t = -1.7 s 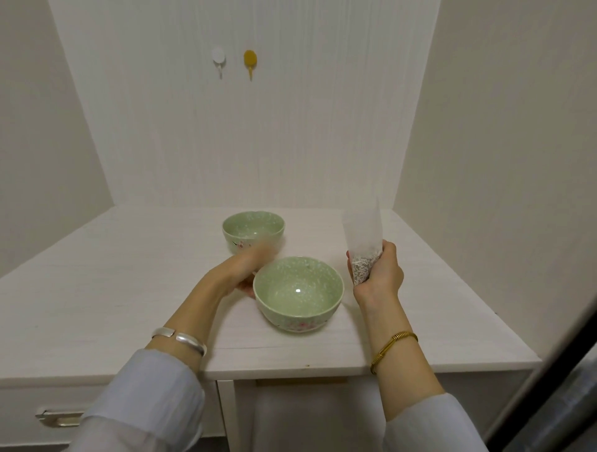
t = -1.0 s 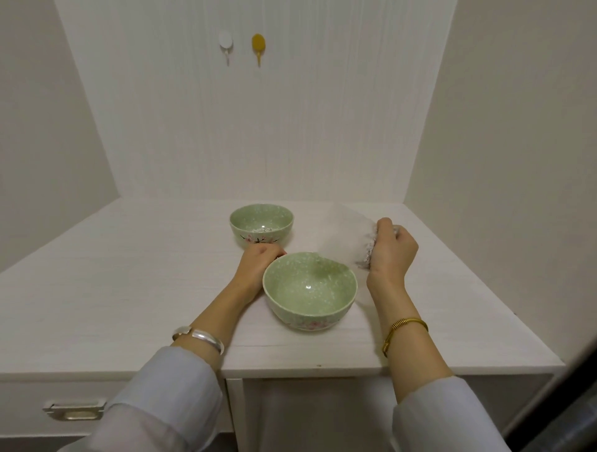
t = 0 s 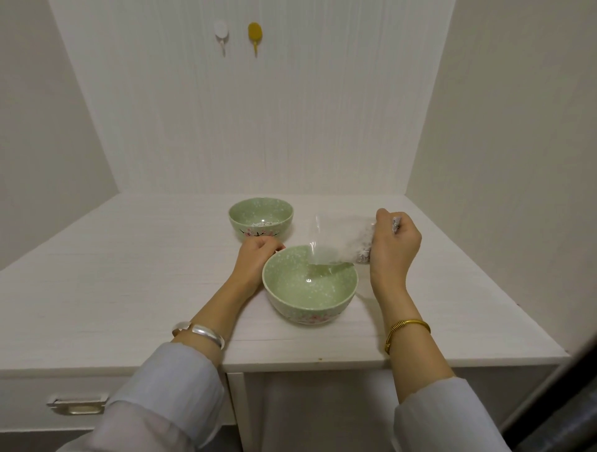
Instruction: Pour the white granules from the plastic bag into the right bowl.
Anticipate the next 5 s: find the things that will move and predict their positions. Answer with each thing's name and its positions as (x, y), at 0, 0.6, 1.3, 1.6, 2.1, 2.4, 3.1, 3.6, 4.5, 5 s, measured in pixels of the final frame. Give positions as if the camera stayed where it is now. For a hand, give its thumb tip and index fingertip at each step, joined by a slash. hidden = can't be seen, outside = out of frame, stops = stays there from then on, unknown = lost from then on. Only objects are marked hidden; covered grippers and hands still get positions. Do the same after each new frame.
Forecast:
clear plastic bag: (345, 240) (339, 244) (339, 252) stops
right hand: (381, 212)/(387, 233) (372, 208)/(377, 228) (363, 208)/(372, 226) (363, 209)/(371, 227) (362, 210)/(369, 226) (360, 209)/(368, 227) (358, 208)/(366, 225) stops

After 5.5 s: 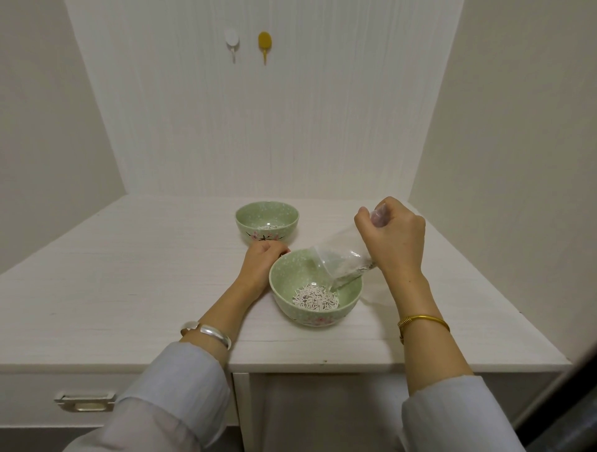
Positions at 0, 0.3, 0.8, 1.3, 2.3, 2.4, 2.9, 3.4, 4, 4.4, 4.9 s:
clear plastic bag: (346, 254) (346, 254) (346, 252) (347, 250) (348, 248) (348, 248) (347, 247) (343, 245) (325, 261) (324, 243) (312, 243)
left hand: (285, 250)/(283, 263) (286, 248)/(283, 263) (286, 249)/(282, 262) (286, 250)/(282, 265) (285, 249)/(282, 263) (285, 249)/(282, 263) (286, 249)/(283, 264) (285, 250)/(284, 265) (315, 244)/(308, 235) (324, 246)/(317, 245) (318, 240)/(306, 246)
right hand: (364, 208)/(372, 224) (365, 206)/(373, 222) (366, 203)/(374, 219) (365, 199)/(375, 214) (366, 197)/(378, 212) (366, 197)/(378, 212) (362, 195)/(375, 210) (353, 194)/(367, 207) (305, 213)/(327, 218) (313, 186)/(332, 205) (320, 222)/(326, 224)

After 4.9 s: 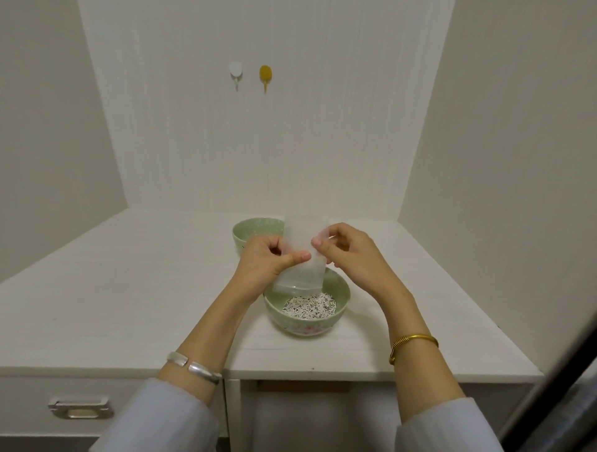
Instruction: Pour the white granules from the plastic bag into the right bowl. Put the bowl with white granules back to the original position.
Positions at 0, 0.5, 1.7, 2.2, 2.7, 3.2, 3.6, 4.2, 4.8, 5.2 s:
green ceramic bowl: (307, 306) (307, 306) (305, 283) (305, 262) (309, 258) (328, 238) (327, 237) (322, 241) (323, 241) (317, 238)
clear plastic bag: (303, 256) (330, 230) (362, 286) (362, 286) (362, 286) (362, 286) (362, 286) (362, 286) (362, 286) (368, 254)
left hand: (309, 254)/(298, 259) (297, 232)/(293, 220) (279, 296)/(299, 278) (289, 272)/(294, 252) (294, 265)/(302, 253) (322, 240)/(322, 235) (322, 242)/(318, 236) (317, 248)/(313, 241) (322, 244)/(320, 247) (332, 258)/(339, 228)
right hand: (310, 237)/(316, 239) (341, 242)/(339, 234) (374, 266)/(379, 265) (368, 261)/(369, 264) (369, 259)/(371, 263) (373, 256)/(366, 258) (375, 256)/(366, 255) (373, 257)/(364, 256) (357, 280)/(362, 260) (387, 241)/(375, 235)

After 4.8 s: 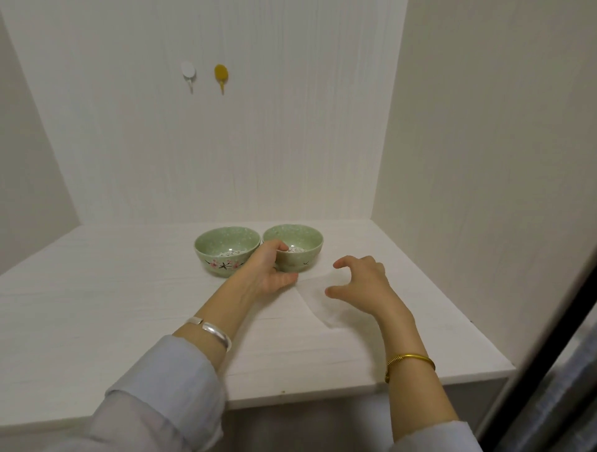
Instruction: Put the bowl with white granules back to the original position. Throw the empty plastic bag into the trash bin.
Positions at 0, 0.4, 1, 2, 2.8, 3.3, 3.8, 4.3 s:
clear plastic bag: (326, 294) (334, 261) (317, 262) outside outside outside outside hidden
left hand: (290, 251)/(288, 255) (299, 267)/(305, 234) (315, 256)/(315, 249) (504, 387)/(538, 396) outside outside outside (456, 376)/(475, 404)
right hand: (328, 287)/(332, 265) (355, 245)/(343, 239) (319, 253)/(319, 264) (574, 414)/(563, 414) outside outside outside (474, 384)/(482, 393)

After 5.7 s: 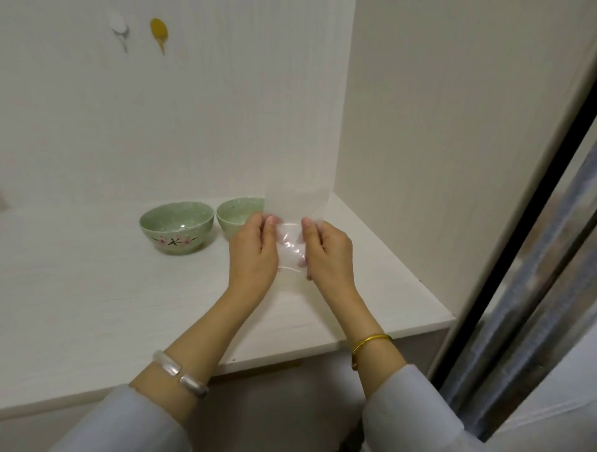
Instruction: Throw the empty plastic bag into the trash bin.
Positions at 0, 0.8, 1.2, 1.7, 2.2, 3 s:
clear plastic bag: (294, 228) (279, 232) (289, 242) (344, 282) (489, 393) outside
left hand: (270, 215)/(280, 226) (268, 229)/(273, 233) (273, 244)/(280, 232) (315, 272)/(326, 275) (441, 371)/(469, 398) outside
right hand: (305, 218)/(301, 245) (292, 230)/(287, 240) (308, 242)/(303, 239) (369, 270)/(361, 273) (483, 368)/(479, 317) outside

